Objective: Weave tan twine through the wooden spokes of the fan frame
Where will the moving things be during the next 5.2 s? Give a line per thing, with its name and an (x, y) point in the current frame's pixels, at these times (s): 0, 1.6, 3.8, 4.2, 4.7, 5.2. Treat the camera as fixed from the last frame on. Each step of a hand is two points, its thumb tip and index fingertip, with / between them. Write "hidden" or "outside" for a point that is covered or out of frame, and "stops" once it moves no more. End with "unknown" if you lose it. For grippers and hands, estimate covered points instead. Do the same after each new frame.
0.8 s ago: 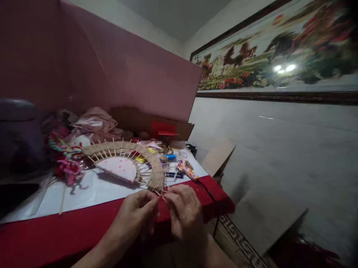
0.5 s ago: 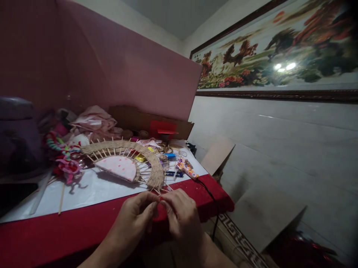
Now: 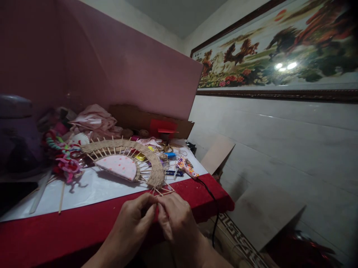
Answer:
small ball of tan twine: hidden hidden (189, 143) (155, 152) (143, 156) (138, 155)
loose strand of tan twine: (157, 198) (146, 203) (153, 228) stops
left hand: (158, 204)/(161, 209) (149, 201)/(149, 208) (138, 217)/(139, 215) (158, 155)/(160, 148) (141, 157)/(139, 150) (134, 157)/(133, 152)
right hand: (161, 207)/(154, 202) (200, 238)/(197, 244) (193, 138)/(192, 141) (156, 158)/(157, 147) (158, 174)/(159, 181) (180, 191)/(185, 200)

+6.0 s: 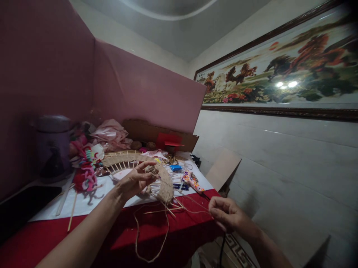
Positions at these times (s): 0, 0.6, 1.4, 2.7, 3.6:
small ball of tan twine: (150, 170) (142, 166) (149, 171) (148, 175) (148, 172)
left hand: (153, 176)/(153, 163) (140, 162)/(143, 160) (147, 166)/(150, 164) (149, 168)/(150, 166) (147, 166)/(150, 165)

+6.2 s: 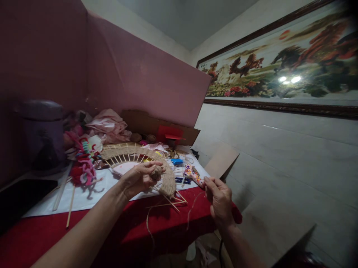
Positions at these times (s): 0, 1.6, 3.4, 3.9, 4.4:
woven fan frame with wooden spokes: (139, 160) (139, 160) (151, 156) (149, 136) (135, 133)
small ball of tan twine: (157, 173) (132, 140) hidden hidden hidden
loose strand of tan twine: (148, 225) (148, 225) (148, 225) (148, 225) (159, 192)
left hand: (158, 170)/(162, 164) (137, 138)/(130, 135) (144, 160)/(142, 159) (144, 145)/(145, 143) (127, 142)/(126, 139)
right hand: (205, 177)/(205, 187) (257, 221)/(260, 224) (169, 161)/(172, 161) (171, 155)/(172, 149) (183, 157)/(180, 169)

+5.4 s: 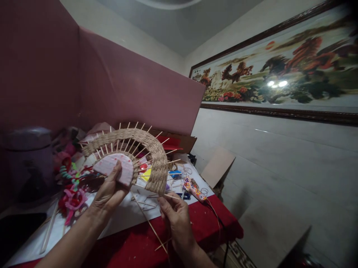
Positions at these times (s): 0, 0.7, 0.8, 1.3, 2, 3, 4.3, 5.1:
woven fan frame with wooden spokes: (130, 156) (135, 164) (135, 166) (139, 169) (141, 170) (144, 173) (139, 174) (143, 175)
loose strand of tan twine: (161, 199) (172, 191) (174, 191) (175, 190) (177, 185) (178, 185) (170, 190) (170, 195)
left hand: (122, 165)/(120, 160) (128, 169)/(129, 163) (129, 170)/(129, 163) (133, 171)/(134, 165) (134, 172)/(136, 165) (134, 173)/(138, 168) stops
right hand: (161, 199)/(163, 206) (181, 189)/(178, 190) (185, 189)/(181, 189) (183, 189)/(180, 190) (182, 186)/(181, 188) (184, 189)/(182, 190) (181, 195)/(180, 194) (178, 198)/(176, 197)

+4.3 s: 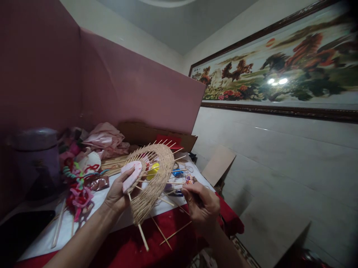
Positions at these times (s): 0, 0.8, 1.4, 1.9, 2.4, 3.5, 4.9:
woven fan frame with wooden spokes: (144, 172) (147, 172) (146, 172) (145, 169) (146, 166) (148, 171) (150, 176)
loose strand of tan twine: (176, 185) (176, 191) (180, 189) (180, 190) (180, 190) (184, 187) (187, 175)
left hand: (136, 171)/(141, 167) (137, 171)/(140, 168) (138, 172)/(141, 168) (139, 170)/(139, 167) (140, 170)/(140, 168) (140, 174)/(141, 171) (141, 176)/(144, 175)
right hand: (185, 191)/(183, 191) (182, 195)/(179, 193) (180, 188)/(179, 188) (187, 192)/(184, 192) (187, 193)/(183, 192) (186, 189)/(186, 193) (190, 174)/(190, 177)

